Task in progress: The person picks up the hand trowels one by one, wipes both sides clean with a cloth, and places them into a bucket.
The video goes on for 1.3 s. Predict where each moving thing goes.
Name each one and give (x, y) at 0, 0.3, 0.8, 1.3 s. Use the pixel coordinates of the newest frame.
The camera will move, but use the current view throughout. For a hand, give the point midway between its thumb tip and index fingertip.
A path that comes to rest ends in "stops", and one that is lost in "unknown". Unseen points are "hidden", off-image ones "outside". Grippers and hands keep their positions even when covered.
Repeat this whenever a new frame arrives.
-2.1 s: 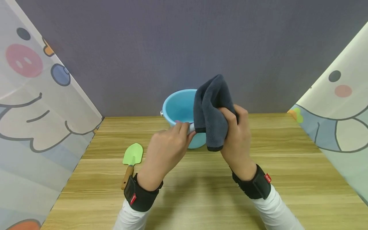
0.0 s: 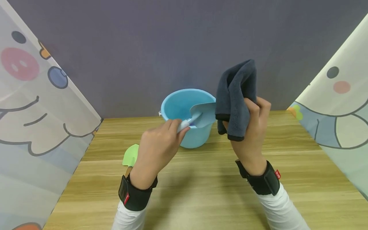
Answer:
dark blue-gray cloth: (236, 98) (241, 96) (246, 95) (225, 108)
right hand: (237, 104) (241, 103) (244, 103) (224, 115)

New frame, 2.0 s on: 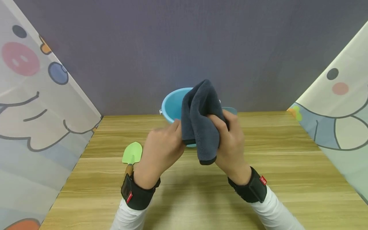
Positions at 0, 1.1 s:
left hand: (178, 134) (187, 134)

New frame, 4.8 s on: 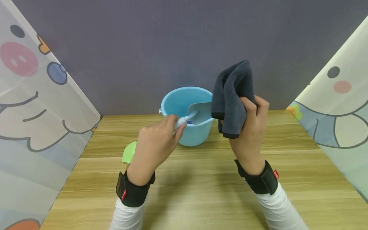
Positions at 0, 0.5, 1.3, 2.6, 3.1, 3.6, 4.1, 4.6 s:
dark blue-gray cloth: (232, 97) (242, 94) (232, 102) (200, 123) (201, 123) (203, 121) (206, 118) (209, 116)
light blue hand trowel: (192, 116) (189, 114) (189, 116) (195, 121) (196, 121) (195, 121) (191, 124) (188, 128)
left hand: (178, 126) (176, 122) (178, 124) (182, 133) (180, 134) (181, 132) (183, 130) (185, 127)
right hand: (235, 103) (244, 102) (232, 109) (205, 127) (204, 129) (206, 126) (207, 125) (209, 123)

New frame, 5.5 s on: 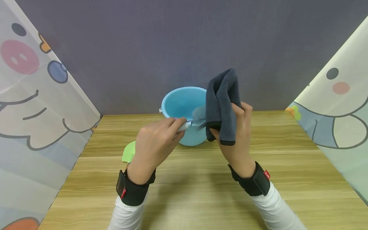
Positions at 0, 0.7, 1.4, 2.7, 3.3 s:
dark blue-gray cloth: (223, 105) (229, 100) (234, 96) (240, 92) (239, 93)
light blue hand trowel: (195, 122) (195, 121) (197, 120) (186, 108) (189, 122)
left hand: (181, 124) (181, 124) (184, 124) (180, 110) (185, 114)
right hand: (219, 112) (225, 108) (234, 104) (242, 101) (242, 102)

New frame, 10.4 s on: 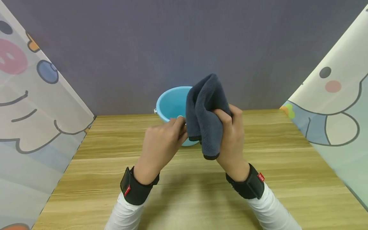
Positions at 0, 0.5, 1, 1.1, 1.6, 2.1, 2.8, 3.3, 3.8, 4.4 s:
dark blue-gray cloth: (208, 114) (211, 111) (217, 107) (219, 106) (225, 103) (226, 100) (235, 93) (240, 95) (220, 105) (192, 124)
green trowel with wooden handle: (186, 125) (188, 123) (190, 120) (189, 120) (188, 120) (185, 119) (181, 116) (181, 115) (182, 116) (189, 116)
left hand: (181, 130) (181, 128) (179, 126) (178, 126) (177, 127) (172, 127) (173, 121) (174, 122) (177, 122) (175, 128)
right hand: (212, 115) (216, 114) (222, 110) (223, 110) (227, 108) (227, 105) (239, 103) (239, 103) (220, 112) (197, 127)

